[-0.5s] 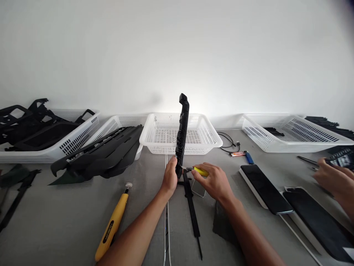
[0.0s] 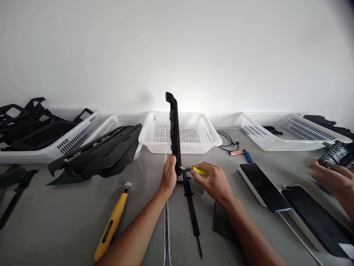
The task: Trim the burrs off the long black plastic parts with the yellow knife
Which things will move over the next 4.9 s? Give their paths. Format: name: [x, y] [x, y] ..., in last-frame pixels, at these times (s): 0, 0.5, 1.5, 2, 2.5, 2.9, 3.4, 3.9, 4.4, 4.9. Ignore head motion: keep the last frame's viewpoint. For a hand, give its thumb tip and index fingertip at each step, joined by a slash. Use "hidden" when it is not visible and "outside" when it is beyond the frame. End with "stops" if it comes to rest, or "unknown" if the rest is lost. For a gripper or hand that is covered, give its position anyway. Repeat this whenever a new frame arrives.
long black plastic part: [175, 135] [174, 135] [192, 147] [186, 140] [177, 142] [175, 139] [179, 141] [183, 149] stops
yellow knife: [197, 170] [196, 173] [205, 165] [202, 166] [196, 170] [195, 174] [195, 176] [203, 169] stops
left hand: [176, 154]/[179, 158] [177, 154]/[181, 156] [190, 162]/[184, 172] [181, 157]/[182, 166] [175, 157]/[179, 161] [175, 155]/[178, 162] [176, 157]/[179, 162] [186, 167]/[185, 172] [185, 168]/[182, 174] [187, 168]/[182, 175]
right hand: [192, 169]/[190, 170] [192, 172]/[192, 176] [197, 159]/[206, 170] [194, 161]/[202, 172] [189, 166]/[200, 176] [186, 171]/[199, 179] [186, 171]/[199, 181] [194, 162]/[204, 177] stops

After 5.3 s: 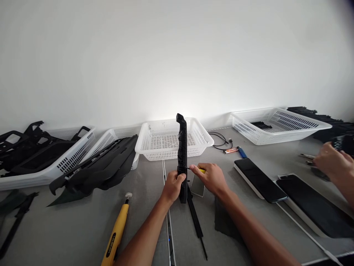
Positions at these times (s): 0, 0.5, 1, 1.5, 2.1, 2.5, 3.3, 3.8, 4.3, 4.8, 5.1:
long black plastic part: [183, 157] [185, 158] [185, 159] [185, 160] [185, 160] [184, 164] [183, 177] [185, 180] [188, 178] [182, 180] [183, 183]
left hand: [185, 173]/[179, 181] [187, 175]/[182, 183] [187, 173]/[184, 180] [186, 171]/[183, 180] [186, 170]/[188, 176] [181, 168]/[182, 159] [185, 171]/[185, 170] [187, 172]/[185, 173] [191, 171]/[187, 171] [183, 171]/[182, 171] [185, 172]/[183, 173]

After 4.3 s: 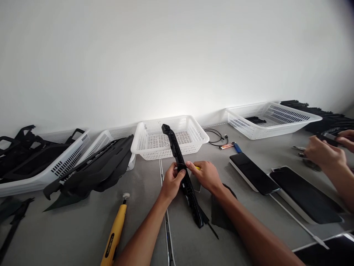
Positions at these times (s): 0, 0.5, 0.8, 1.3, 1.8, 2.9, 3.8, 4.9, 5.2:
long black plastic part: [185, 176] [178, 178] [179, 181] [181, 185] [181, 195] [182, 199] [178, 207] [174, 208] [174, 208]
left hand: [187, 169]/[184, 169] [180, 169]/[179, 169] [181, 170]/[180, 171] [180, 165]/[184, 170] [183, 175]/[187, 168] [186, 172]/[189, 166] [178, 165]/[182, 167] [175, 164]/[180, 164] [175, 164]/[179, 165]

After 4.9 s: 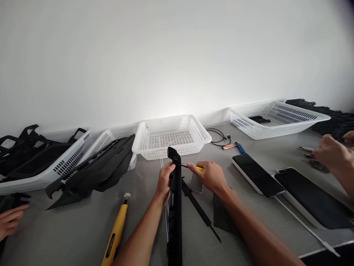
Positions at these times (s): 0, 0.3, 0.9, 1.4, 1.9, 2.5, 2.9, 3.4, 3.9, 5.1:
long black plastic part: [175, 209] [176, 209] [178, 213] [178, 217] [178, 217] [182, 218] [180, 218] stops
left hand: [177, 164]/[181, 164] [177, 164]/[181, 165] [178, 169]/[180, 172] [181, 170]/[185, 167] [180, 170]/[184, 165] [186, 171]/[189, 166] [185, 172]/[187, 165] [186, 169]/[186, 166] [186, 170]/[186, 167] [189, 171]/[188, 166]

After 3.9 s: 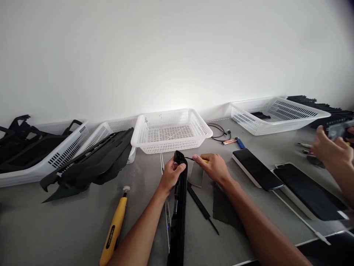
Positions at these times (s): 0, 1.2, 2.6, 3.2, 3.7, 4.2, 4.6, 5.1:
left hand: [186, 163]/[185, 161] [189, 165]/[187, 161] [191, 167]/[189, 164] stops

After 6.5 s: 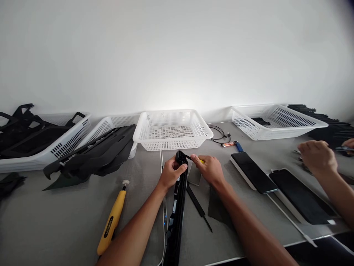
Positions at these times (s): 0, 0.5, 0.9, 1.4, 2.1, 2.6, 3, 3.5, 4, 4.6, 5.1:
long black plastic part: [177, 211] [177, 211] [177, 210] [177, 211] [177, 211] [186, 211] [185, 210] [181, 209] [175, 209] stops
yellow knife: [200, 161] [199, 163] [201, 162] [203, 160] [201, 163] [202, 161] [198, 164] [199, 164] [201, 161] [196, 168] [196, 167]
left hand: [188, 165]/[187, 163] [188, 165]/[187, 158] [186, 164]/[186, 157] [187, 164]/[187, 159] [184, 161]/[184, 155] [184, 159]/[181, 154] [179, 158]/[182, 157] [179, 155]/[179, 161] [179, 155]/[180, 160] [174, 151]/[174, 159] [176, 156]/[178, 151]
right hand: [192, 154]/[200, 169] [190, 157]/[201, 170] [191, 157]/[203, 169] [193, 155]/[203, 167] [192, 158]/[203, 169] [193, 155]/[204, 167] [188, 159]/[199, 170] [188, 159]/[201, 170] [190, 156]/[201, 168] [185, 164]/[198, 174] [185, 164]/[197, 173]

